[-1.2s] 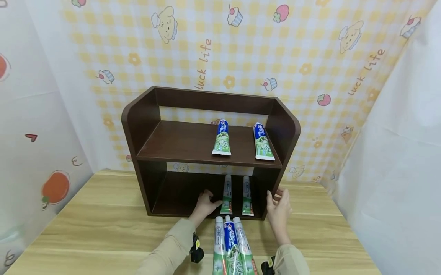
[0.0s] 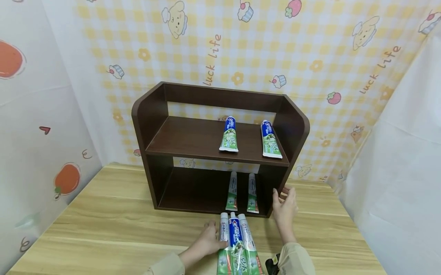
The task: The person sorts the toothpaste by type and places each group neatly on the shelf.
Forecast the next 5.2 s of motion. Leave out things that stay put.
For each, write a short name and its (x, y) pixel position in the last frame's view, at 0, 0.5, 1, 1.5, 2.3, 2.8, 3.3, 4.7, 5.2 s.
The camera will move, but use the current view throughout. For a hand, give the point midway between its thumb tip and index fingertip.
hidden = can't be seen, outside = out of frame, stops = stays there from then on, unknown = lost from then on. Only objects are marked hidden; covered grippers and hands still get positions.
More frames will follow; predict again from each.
silver and green toothpaste tube: (224, 244) (224, 243) (223, 243) (216, 232) (208, 199) (208, 192) stops
left hand: (219, 234) (223, 244) (224, 248) (216, 234) (207, 202) (204, 193) (203, 192) (224, 228) (232, 236)

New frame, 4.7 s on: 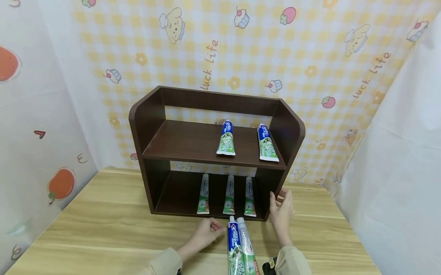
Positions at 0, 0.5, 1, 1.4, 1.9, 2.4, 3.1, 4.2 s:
blue and green Crest toothpaste tube: (234, 249) (234, 249) (236, 249) (236, 250) (233, 248) (221, 244) (199, 212) (175, 138)
left hand: (221, 232) (230, 239) (234, 247) (235, 251) (231, 250) (219, 244) (196, 209) (169, 133)

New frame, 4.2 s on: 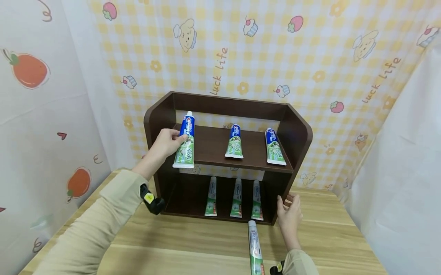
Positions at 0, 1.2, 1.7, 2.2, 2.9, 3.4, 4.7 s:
silver and green toothpaste tube: (255, 250) (255, 250) (255, 250) (255, 250) (255, 250) (256, 248) (222, 218)
left hand: (180, 136) (181, 137) (197, 174) (221, 210) (242, 238) (256, 254) (219, 220)

